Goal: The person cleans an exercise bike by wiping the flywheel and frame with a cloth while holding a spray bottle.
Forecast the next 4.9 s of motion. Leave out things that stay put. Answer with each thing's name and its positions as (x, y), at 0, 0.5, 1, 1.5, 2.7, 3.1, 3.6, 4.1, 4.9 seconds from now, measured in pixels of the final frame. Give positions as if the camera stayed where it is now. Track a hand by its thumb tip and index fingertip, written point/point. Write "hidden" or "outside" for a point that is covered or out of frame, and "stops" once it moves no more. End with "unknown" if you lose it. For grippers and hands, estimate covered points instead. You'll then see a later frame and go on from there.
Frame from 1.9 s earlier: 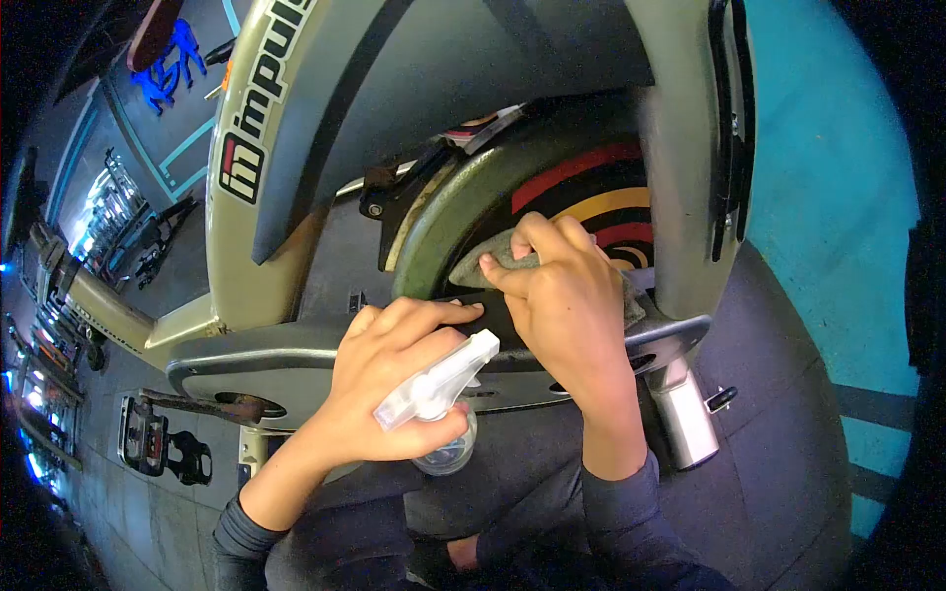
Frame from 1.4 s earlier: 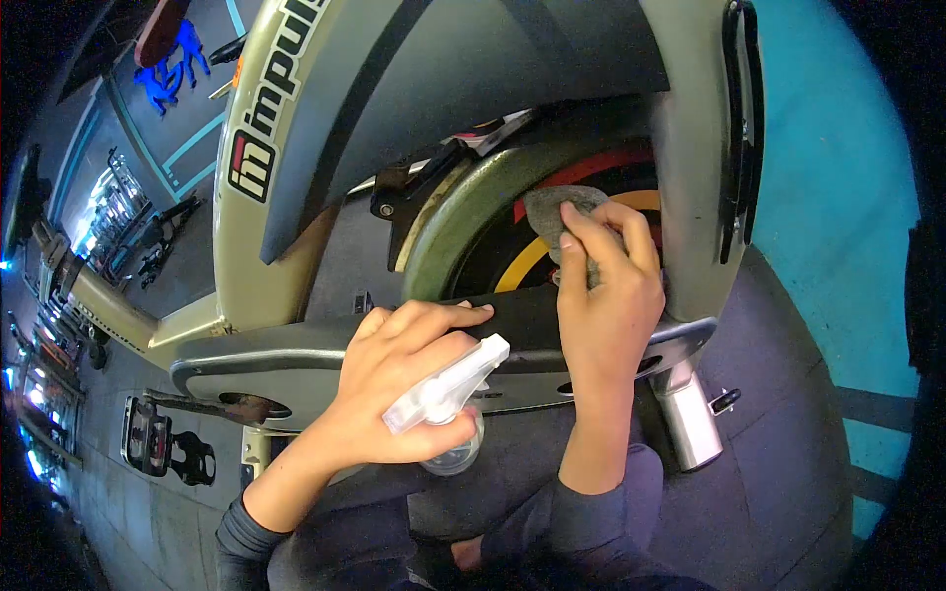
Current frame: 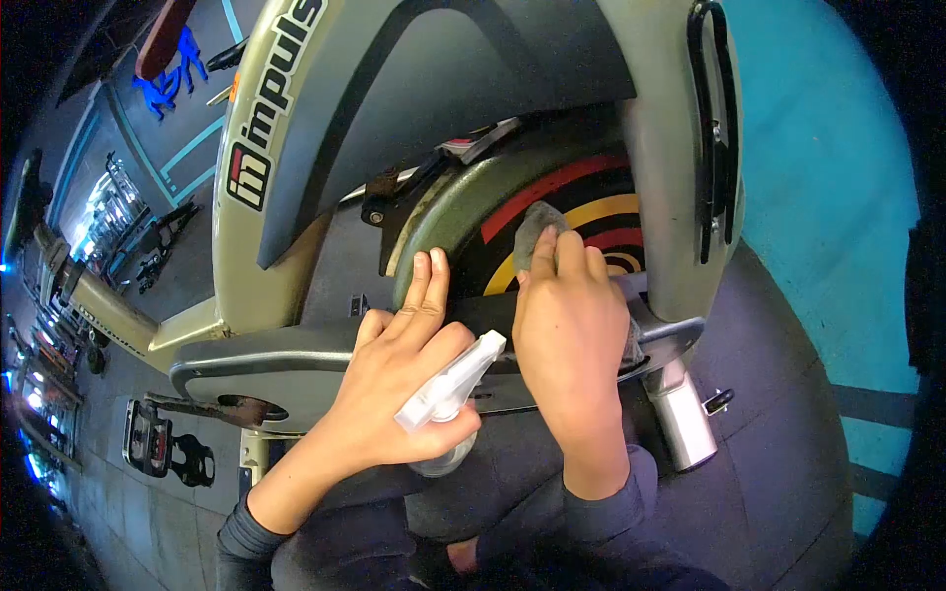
grey cleaning cloth: (547, 241) (597, 213) (567, 235) (564, 239) (586, 220) (548, 240) (555, 237) (524, 265) (527, 263)
left hand: (462, 409)/(460, 352) (455, 404)/(446, 356) stops
right hand: (527, 273)/(551, 238) (572, 236)/(613, 203) (555, 268)/(575, 235) (542, 259)/(570, 233) (559, 245)/(597, 207) (552, 254)/(565, 238) (560, 251)/(555, 228) (547, 281)/(531, 269) (535, 278)/(542, 272)

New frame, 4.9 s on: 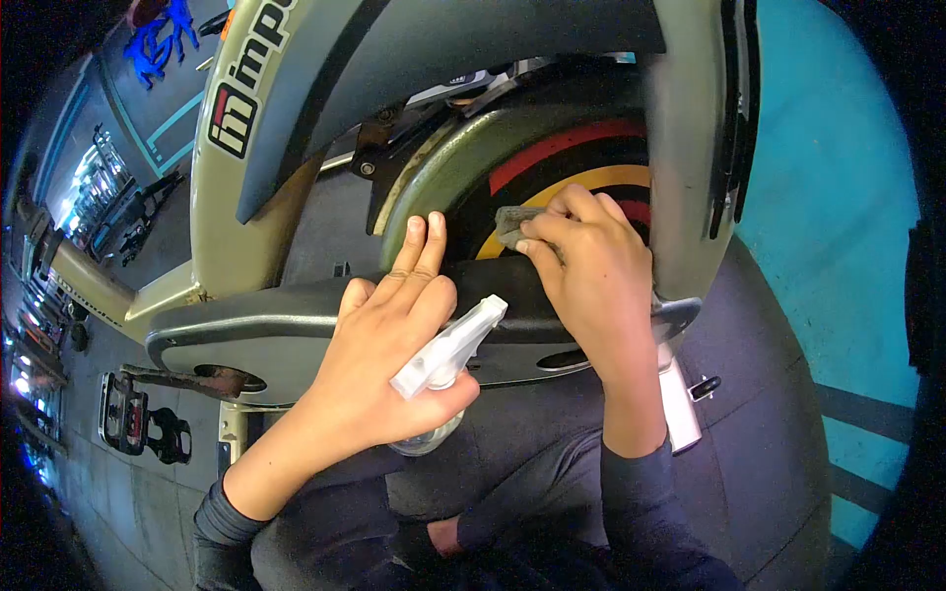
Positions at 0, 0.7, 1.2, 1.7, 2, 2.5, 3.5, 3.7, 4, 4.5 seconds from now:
grey cleaning cloth: (525, 228) (552, 204) (549, 207) (534, 217) (548, 208) (535, 215) (555, 209) (564, 200) (525, 226) (567, 198)
right hand: (532, 244)/(540, 237) (551, 216)/(562, 206) (551, 221)/(563, 209) (533, 229)/(539, 208) (544, 214)/(557, 206) (534, 229)/(538, 213) (556, 215)/(564, 205) (568, 204)/(579, 185) (535, 231)/(536, 226) (573, 198)/(584, 185)

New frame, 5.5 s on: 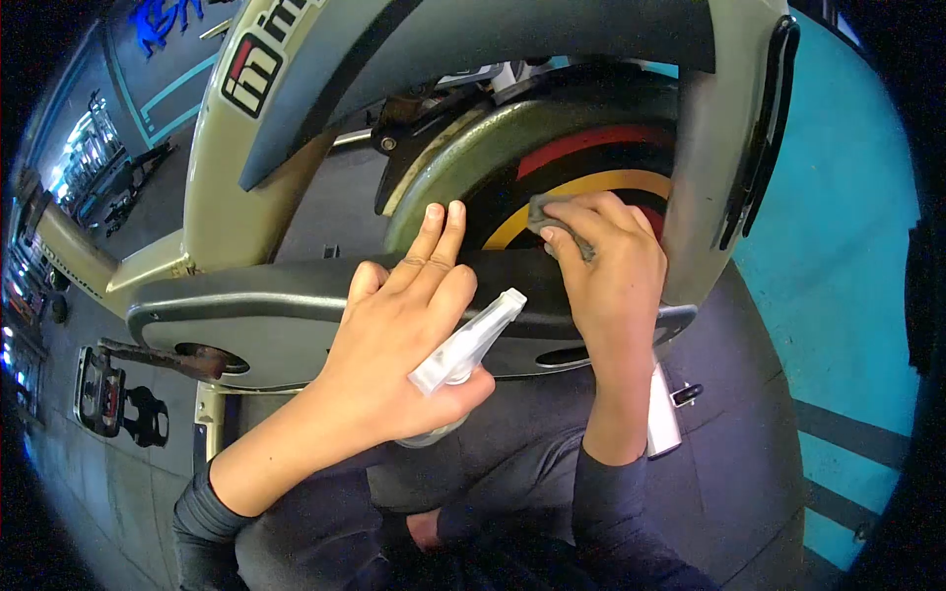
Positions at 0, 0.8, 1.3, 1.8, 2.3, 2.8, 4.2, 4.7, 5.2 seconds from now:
clear spray bottle with white trigger: (455, 372) (453, 374) (441, 369) (438, 367) (419, 367) (403, 364) (440, 392) (453, 390) (455, 382)
grey cleaning cloth: (557, 220) (565, 214) (539, 232) (577, 212) (587, 202) (596, 227) (459, 442) stops
left hand: (467, 374)/(444, 313) (465, 375)/(442, 314) (461, 365)/(466, 287) (455, 366)/(449, 279) (434, 373)/(473, 261) (421, 373)/(447, 249) (509, 413)/(463, 228) (491, 411)/(511, 273) (495, 404)/(514, 282)
right hand: (561, 224)/(564, 211) (556, 231)/(569, 201) (541, 248)/(539, 228) (578, 221)/(585, 194) (573, 223)/(584, 194) (585, 242)/(604, 211) (465, 387)/(440, 379) (451, 390)/(418, 368) (460, 384)/(431, 358)

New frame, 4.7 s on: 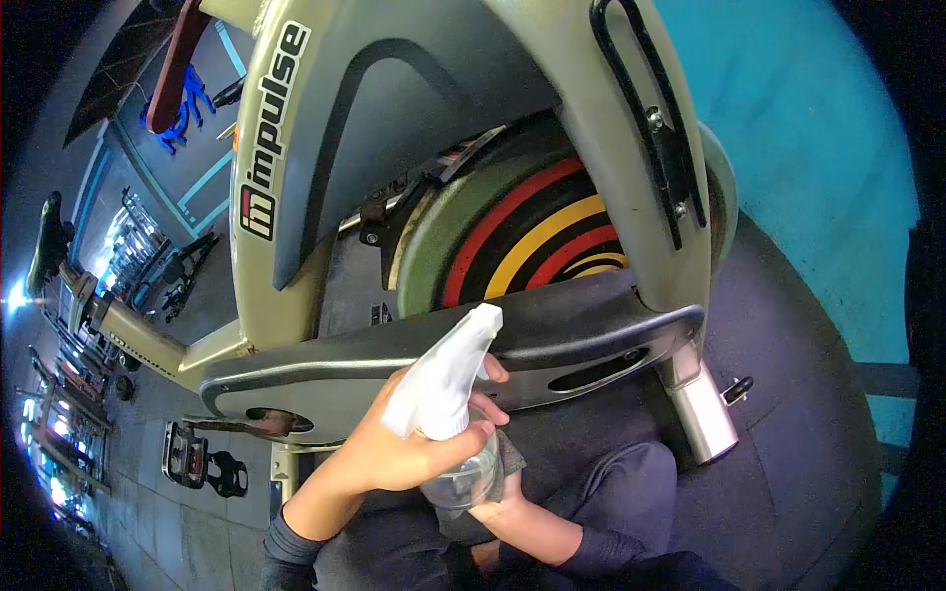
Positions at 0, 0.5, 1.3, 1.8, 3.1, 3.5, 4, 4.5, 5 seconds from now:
clear spray bottle with white trigger: (451, 421) (450, 415) (408, 393) (424, 388) stops
grey cleaning cloth: (491, 477) (495, 472) (714, 397) (560, 241) (593, 218) (528, 243) (571, 219) (574, 222) (550, 225)
left hand: (484, 435)/(488, 324) (484, 430)/(489, 331) (420, 437)/(451, 390) (428, 385)/(453, 334) (441, 394)/(454, 336) (436, 385)/(457, 322) unknown
right hand: (488, 425)/(458, 410) (496, 418)/(467, 400) (736, 418)/(761, 378) (546, 245)/(540, 225) (543, 222)/(604, 183) (490, 286)/(520, 226) (552, 239)/(589, 189) (567, 243)/(589, 196) (540, 260)/(561, 211)

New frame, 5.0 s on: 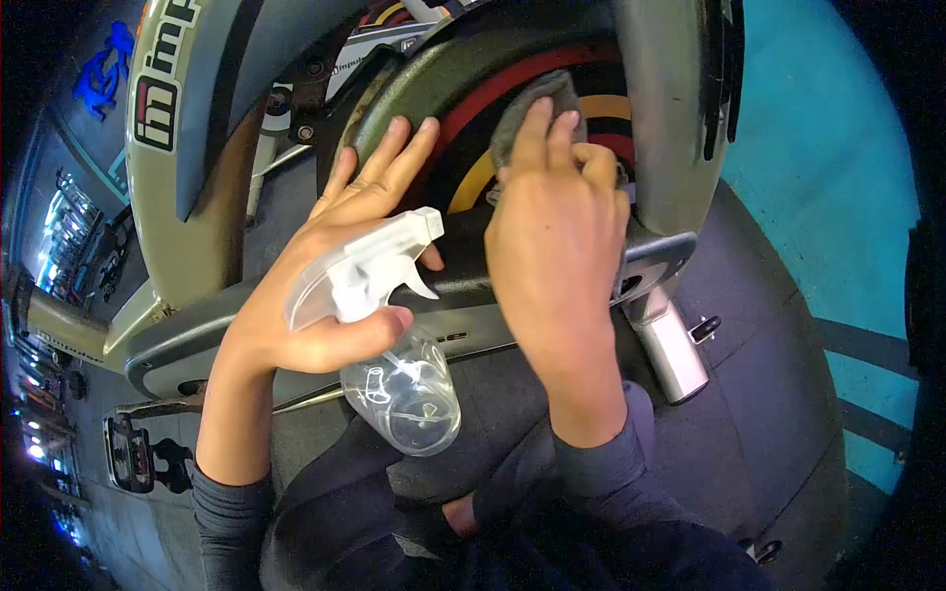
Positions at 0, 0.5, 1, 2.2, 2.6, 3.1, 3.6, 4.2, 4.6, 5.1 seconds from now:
grey cleaning cloth: (540, 126) (548, 130) (550, 128) (550, 129) (569, 126) (567, 120) (518, 136) (522, 129) (525, 134) (558, 120)
right hand: (526, 166)/(552, 110) (533, 163)/(556, 108) (543, 163)/(569, 106) (544, 163)/(570, 99) (559, 143)/(588, 92) (562, 143)/(593, 89) (500, 183)/(524, 116) (516, 180)/(528, 117) (508, 184)/(524, 111) (532, 150)/(549, 81)

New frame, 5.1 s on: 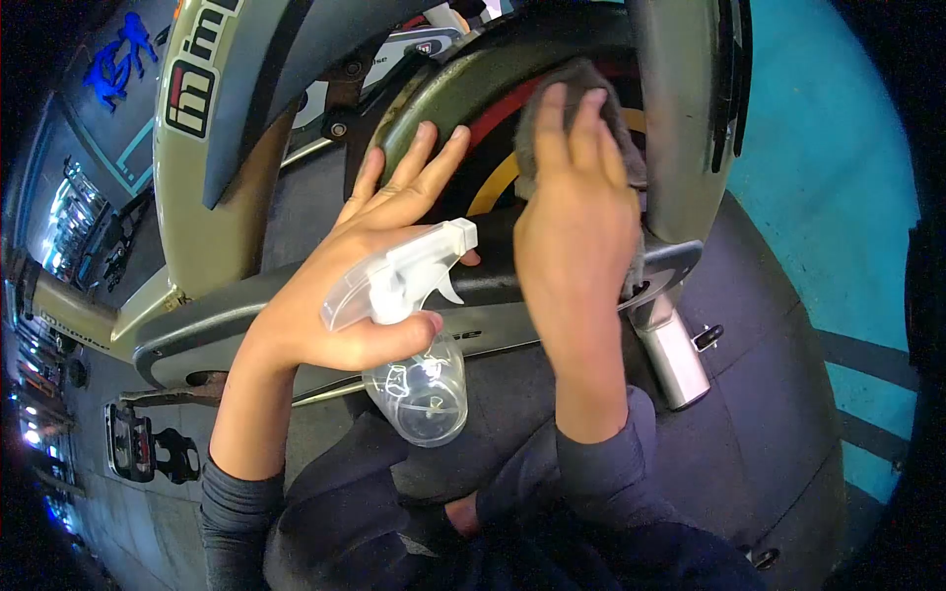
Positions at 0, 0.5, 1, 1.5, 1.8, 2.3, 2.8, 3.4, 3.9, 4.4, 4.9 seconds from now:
grey cleaning cloth: (576, 130) (583, 122) (542, 138) (563, 130) (570, 131) (539, 142) (536, 166) (542, 164) (540, 162) (554, 156) (566, 150)
right hand: (552, 157)/(570, 93) (564, 143)/(581, 81) (531, 191)/(540, 109) (551, 181)/(566, 105) (547, 183)/(572, 105) (534, 191)/(541, 110) (516, 214)/(524, 133) (526, 209)/(529, 129) (525, 216)/(526, 142) (534, 208)/(540, 136) (553, 205)/(557, 136)

